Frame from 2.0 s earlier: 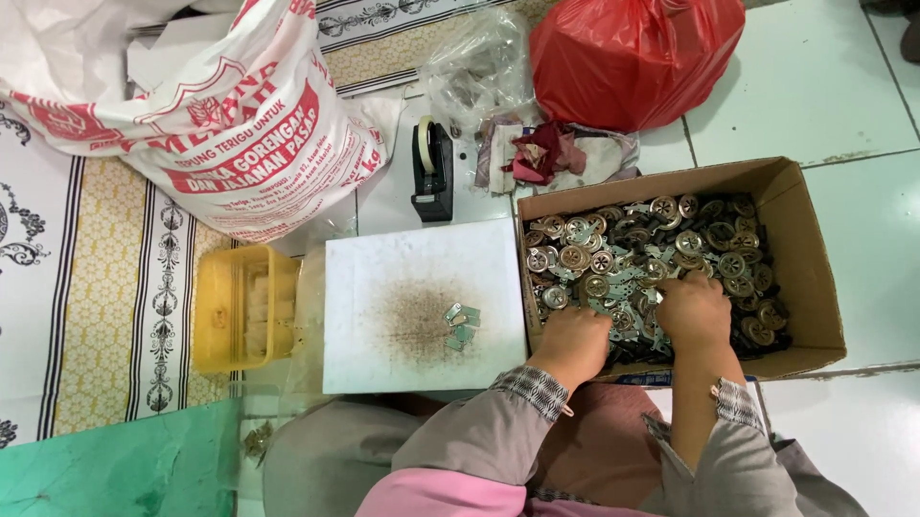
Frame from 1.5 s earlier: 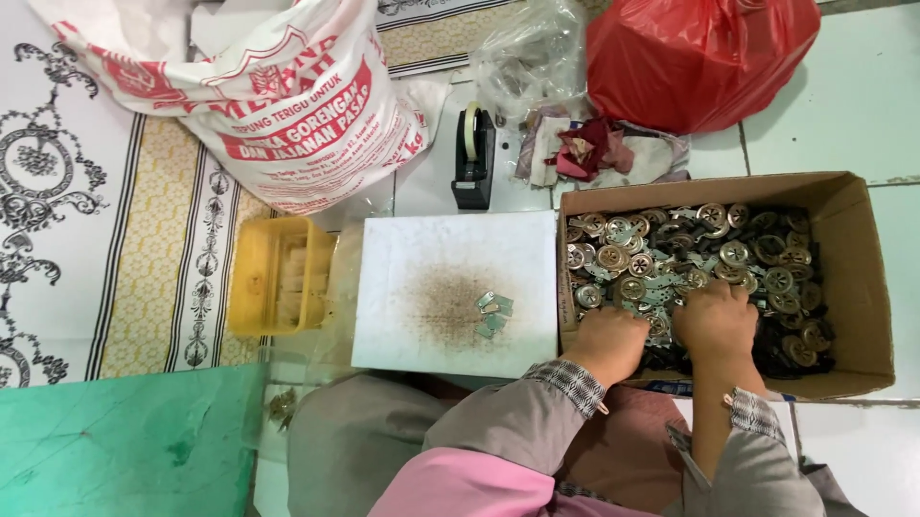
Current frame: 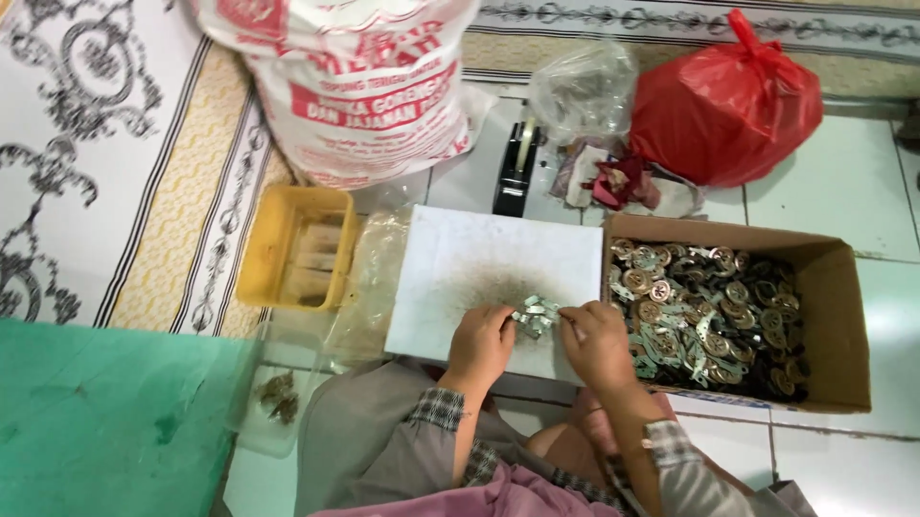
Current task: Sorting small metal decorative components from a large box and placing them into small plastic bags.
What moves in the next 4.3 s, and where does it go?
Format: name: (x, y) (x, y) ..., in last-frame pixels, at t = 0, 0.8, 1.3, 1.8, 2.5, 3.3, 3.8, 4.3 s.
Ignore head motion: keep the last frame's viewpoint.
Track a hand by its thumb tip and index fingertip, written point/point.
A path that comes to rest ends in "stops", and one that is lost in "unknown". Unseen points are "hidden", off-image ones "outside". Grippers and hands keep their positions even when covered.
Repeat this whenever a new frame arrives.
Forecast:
left hand: (513, 320)/(512, 311) (636, 330)/(637, 331) (643, 326)/(657, 315) (642, 333)/(641, 336) (641, 331)/(647, 329) (647, 334)/(648, 342) (648, 334)/(649, 344) (669, 334)/(658, 334)
right hand: (568, 318)/(562, 310) (691, 331)/(677, 324) (679, 342)/(660, 335) (684, 334)/(664, 323) (723, 340)/(711, 331) (727, 340)/(728, 325) (687, 362)/(697, 361) (676, 350)/(669, 344)

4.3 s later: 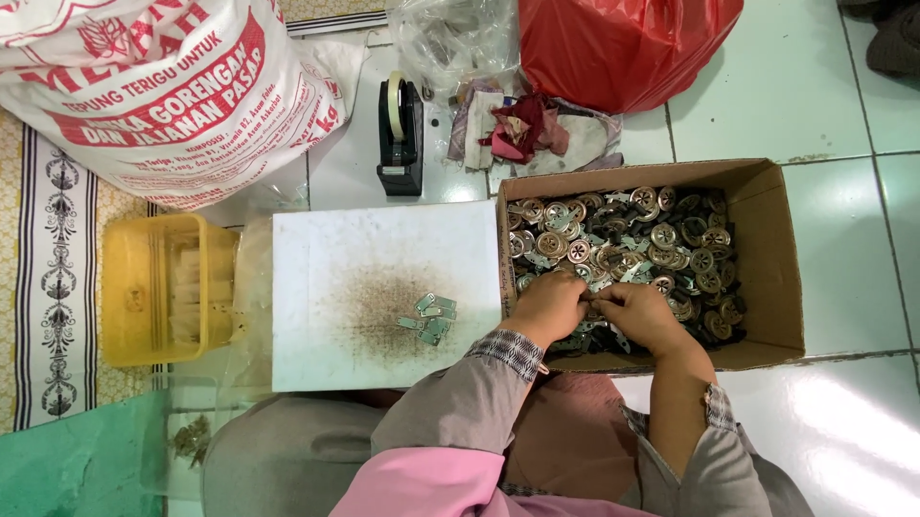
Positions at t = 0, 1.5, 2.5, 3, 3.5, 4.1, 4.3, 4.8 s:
small silver metal plates: hidden hidden (602, 282) (414, 303) (407, 306) (402, 314) stops
left hand: (586, 300)/(578, 299) (572, 291)/(576, 303) (586, 304)/(595, 295) (411, 309)/(409, 299) (407, 307)/(402, 299) (587, 316)/(584, 312) (570, 308)/(572, 303) (564, 309)/(565, 305)
right hand: (601, 310)/(596, 303) (626, 310)/(640, 304) (628, 284)/(627, 274) (447, 286)/(444, 280) (444, 291)/(437, 285) (624, 282)/(622, 274) (605, 284)/(608, 273) (602, 289)/(606, 281)

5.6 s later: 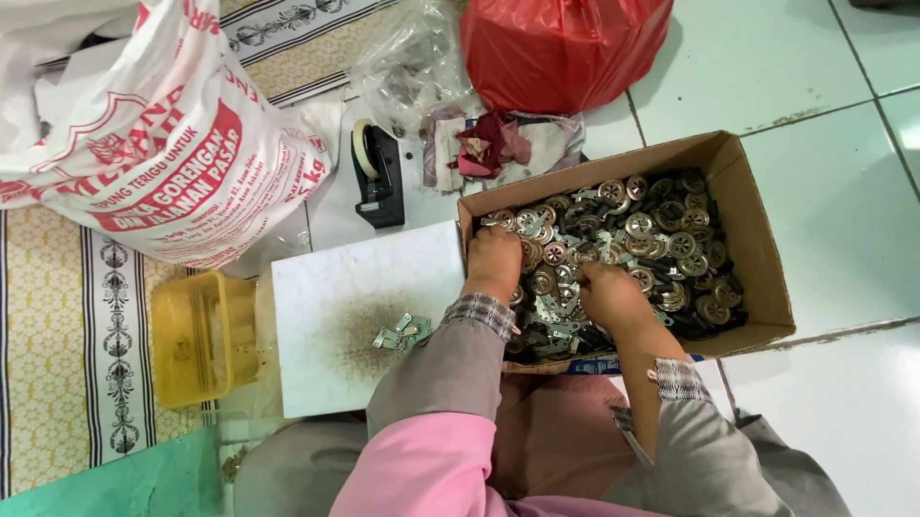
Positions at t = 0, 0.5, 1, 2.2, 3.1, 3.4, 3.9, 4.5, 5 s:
small silver metal plates: hidden (556, 284) (425, 325) hidden hidden hidden hidden hidden hidden
left hand: (503, 246)/(505, 249) (533, 301)/(539, 296) (411, 329)/(409, 320) (543, 308)/(551, 299) (533, 297)/(538, 294) (528, 307)/(529, 314) (527, 311)/(527, 315) (527, 310)/(527, 313) (532, 305)/(534, 308)
right hand: (585, 291)/(583, 283) (567, 295)/(564, 282) (444, 329)/(444, 318) (643, 302)/(636, 281) (657, 269)/(672, 251) (619, 302)/(617, 287) (607, 299)/(612, 287) (641, 275)/(631, 261) (640, 283)/(630, 270)

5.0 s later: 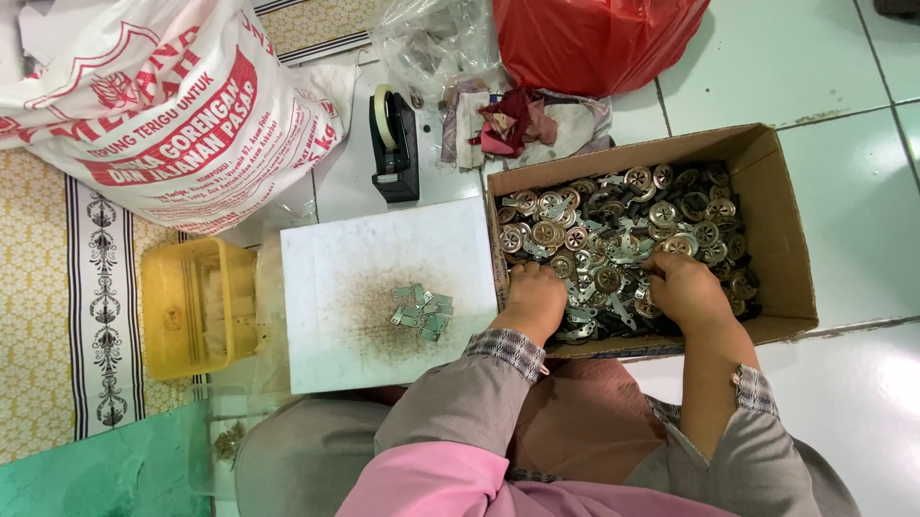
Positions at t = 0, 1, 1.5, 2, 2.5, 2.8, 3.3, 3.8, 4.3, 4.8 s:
small silver metal plates: hidden (509, 322) (424, 315) hidden hidden hidden hidden hidden hidden hidden
left hand: (545, 294)/(545, 297) (493, 337)/(493, 325) (413, 335)/(413, 331) (498, 331)/(495, 330) (577, 269)/(572, 269) (567, 279)/(573, 277) (561, 282)/(570, 271) (564, 285)/(574, 272) stops
right hand: (656, 280)/(645, 266) (524, 313)/(523, 299) (439, 317)/(439, 305) (560, 291)/(557, 273) (653, 282)/(642, 278) (639, 278)/(632, 266) (613, 289)/(593, 282) (668, 274)/(642, 267) (660, 256)/(654, 248) (653, 264)/(653, 259)

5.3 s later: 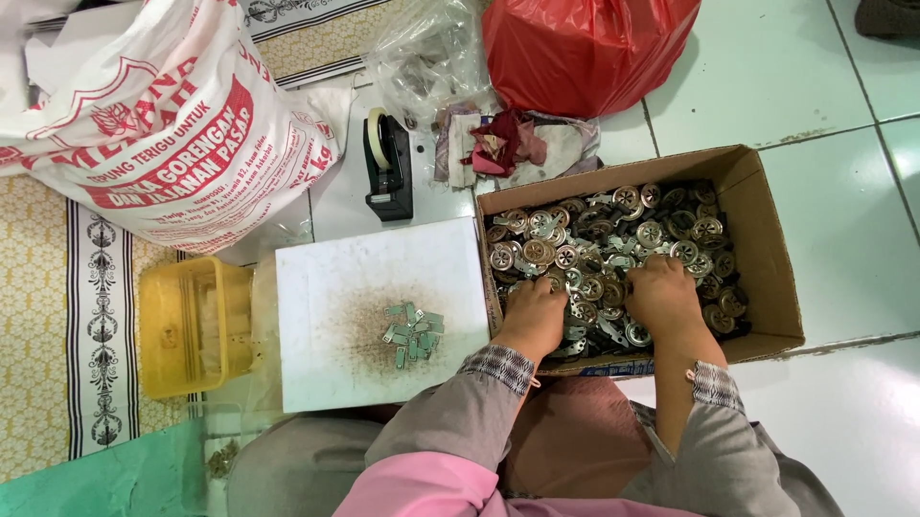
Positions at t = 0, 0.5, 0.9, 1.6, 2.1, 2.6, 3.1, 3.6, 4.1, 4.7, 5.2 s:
small silver metal plates: hidden (598, 294) (578, 327) (533, 384) (498, 408) (442, 387) (428, 361) (410, 325) hidden hidden hidden
left hand: (552, 311)/(560, 299) (581, 307)/(581, 291) (573, 336)/(575, 329) (532, 395)/(532, 379) (490, 426)/(494, 417) (433, 404)/(439, 390) (418, 376)/(420, 369) (402, 369)/(393, 339) (386, 367)/(389, 342) (392, 378)/(406, 353) (407, 370)/(414, 342)
right hand: (632, 291)/(634, 286) (616, 305)/(617, 290) (582, 343)/(585, 320) (533, 403)/(535, 394) (508, 420)/(508, 401) (457, 394)/(455, 378) (439, 367)/(440, 360) (428, 331)/(424, 315) (473, 331)/(467, 325) (470, 358)/(455, 351) (472, 361)/(456, 355)

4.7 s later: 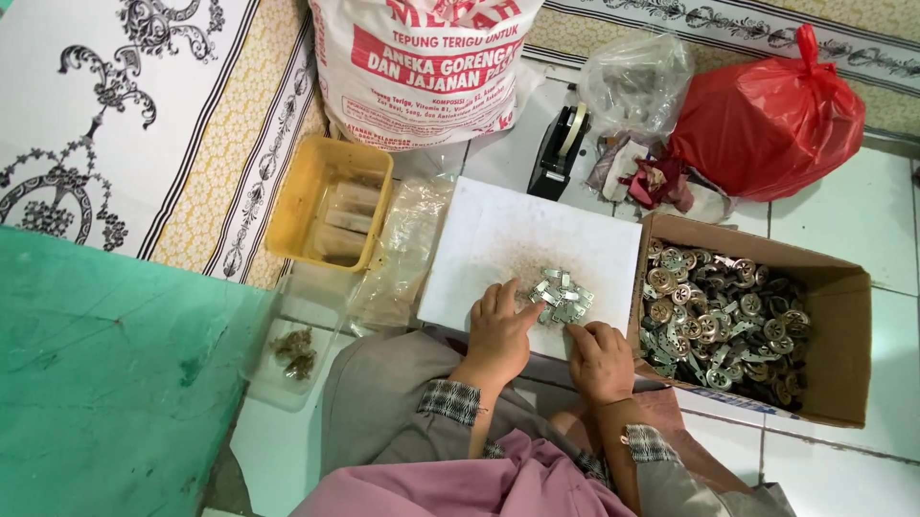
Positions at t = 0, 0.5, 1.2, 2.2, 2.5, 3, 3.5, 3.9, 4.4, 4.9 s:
left hand: (518, 323)/(541, 307) (528, 323)/(544, 302) (545, 321)/(557, 295) (554, 307)/(566, 283) (553, 300)/(566, 283) (554, 308)/(574, 293) (549, 308)/(571, 290) (542, 306)/(565, 288) stops

